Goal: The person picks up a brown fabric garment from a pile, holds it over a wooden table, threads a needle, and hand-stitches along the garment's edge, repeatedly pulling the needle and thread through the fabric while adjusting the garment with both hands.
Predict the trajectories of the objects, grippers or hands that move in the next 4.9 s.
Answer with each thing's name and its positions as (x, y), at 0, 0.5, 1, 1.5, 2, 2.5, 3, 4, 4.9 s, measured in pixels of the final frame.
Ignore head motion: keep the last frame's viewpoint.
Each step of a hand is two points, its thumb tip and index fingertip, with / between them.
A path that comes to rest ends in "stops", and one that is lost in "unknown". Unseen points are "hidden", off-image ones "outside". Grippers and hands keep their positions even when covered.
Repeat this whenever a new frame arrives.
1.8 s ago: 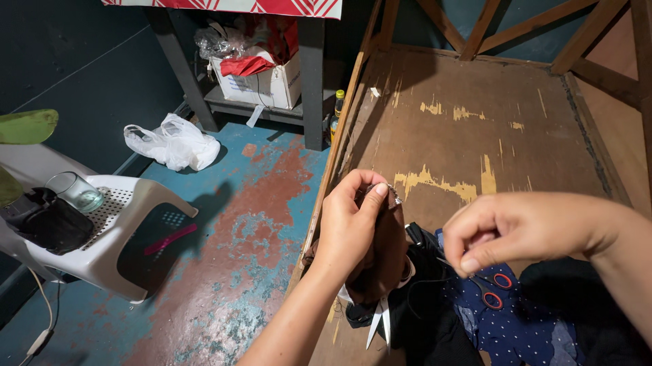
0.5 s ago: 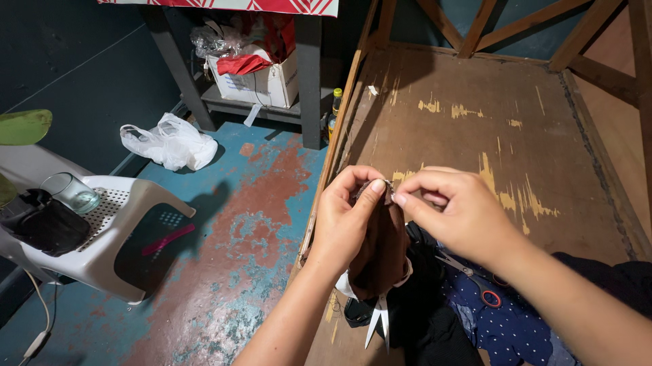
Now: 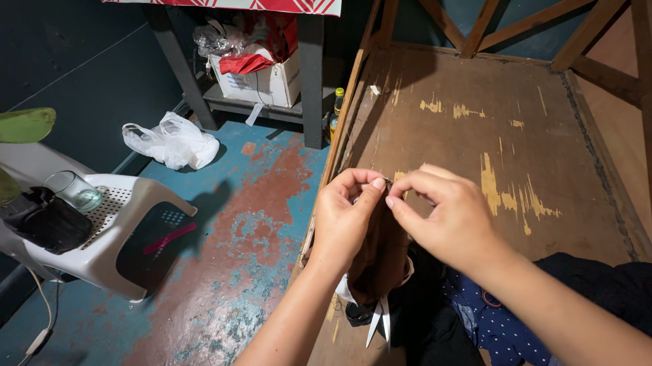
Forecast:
brown fabric garment: (380, 247) (380, 246) (380, 245) (379, 247) (390, 246) (393, 249) (387, 265) stops
sewing needle with dark thread: (389, 186) (394, 187) (392, 186) (397, 203) (414, 199) (432, 165) (426, 171) (411, 182) (410, 183)
left hand: (380, 181)/(381, 180) (384, 186)/(389, 187) (382, 183)/(386, 182) (380, 184)/(384, 184) (391, 182)/(396, 177) (390, 185)/(395, 183) (409, 193)/(410, 196) (409, 193)/(410, 192) (409, 194)/(404, 192)
right hand: (394, 200)/(399, 192) (402, 193)/(404, 189) (399, 197)/(401, 194) (409, 210)/(403, 216) (426, 205)/(418, 202) (443, 163)/(438, 165) (438, 161)/(434, 169) (418, 185)/(415, 185) (414, 193)/(412, 196)

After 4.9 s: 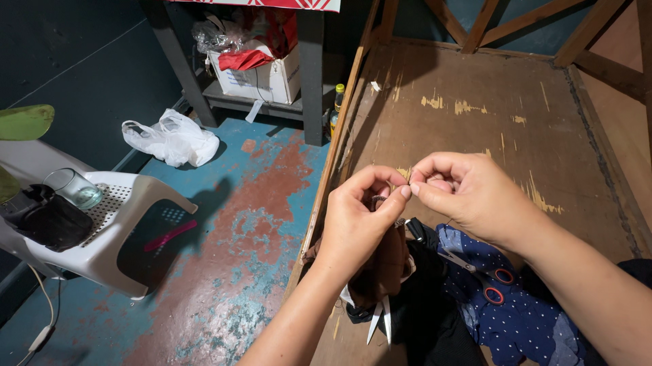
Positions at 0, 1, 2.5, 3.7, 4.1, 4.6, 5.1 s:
brown fabric garment: (385, 262) (381, 265) (372, 254) (372, 252) (368, 251) (370, 240) (372, 247)
sewing needle with dark thread: (410, 180) (401, 189) (371, 190) (358, 185) (349, 181) (362, 167) (351, 175)
left hand: (409, 192)/(404, 189) (396, 187)/(396, 186) (357, 173)/(363, 174) (346, 172)/(351, 173) (335, 174)/(343, 182) (345, 171)/(360, 147) (365, 191)/(353, 163)
right hand: (414, 190)/(412, 193) (410, 196)/(406, 193) (386, 224)/(381, 227) (376, 211)/(381, 217) (427, 186)/(429, 194) (438, 214)/(447, 223) (443, 228)/(458, 237)

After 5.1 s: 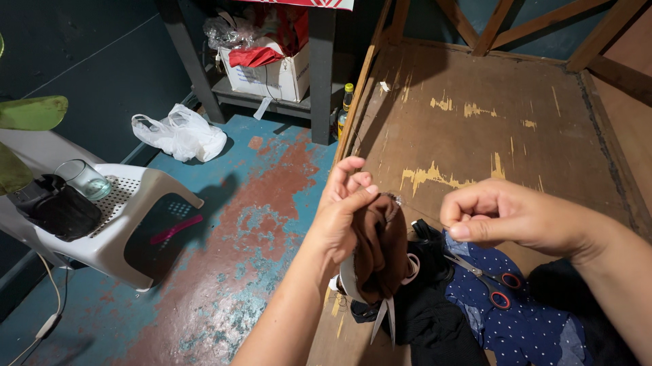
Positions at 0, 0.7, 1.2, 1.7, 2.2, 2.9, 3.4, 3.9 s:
sewing needle with dark thread: (361, 175) (355, 174) (369, 177) (416, 196) (419, 193) (406, 204) (420, 199) (401, 196)
left hand: (374, 191)/(362, 163) (364, 186)/(351, 171) (381, 190)/(370, 174) (409, 204)/(409, 208) (403, 200)/(406, 200) (393, 196)/(396, 196) stops
right hand: (452, 232)/(468, 241) (557, 208)/(576, 203) (439, 204)/(429, 191) (424, 199)/(424, 204) (427, 197)/(421, 197) (415, 206)/(405, 203) (425, 202)/(422, 210) (405, 202)/(402, 208)

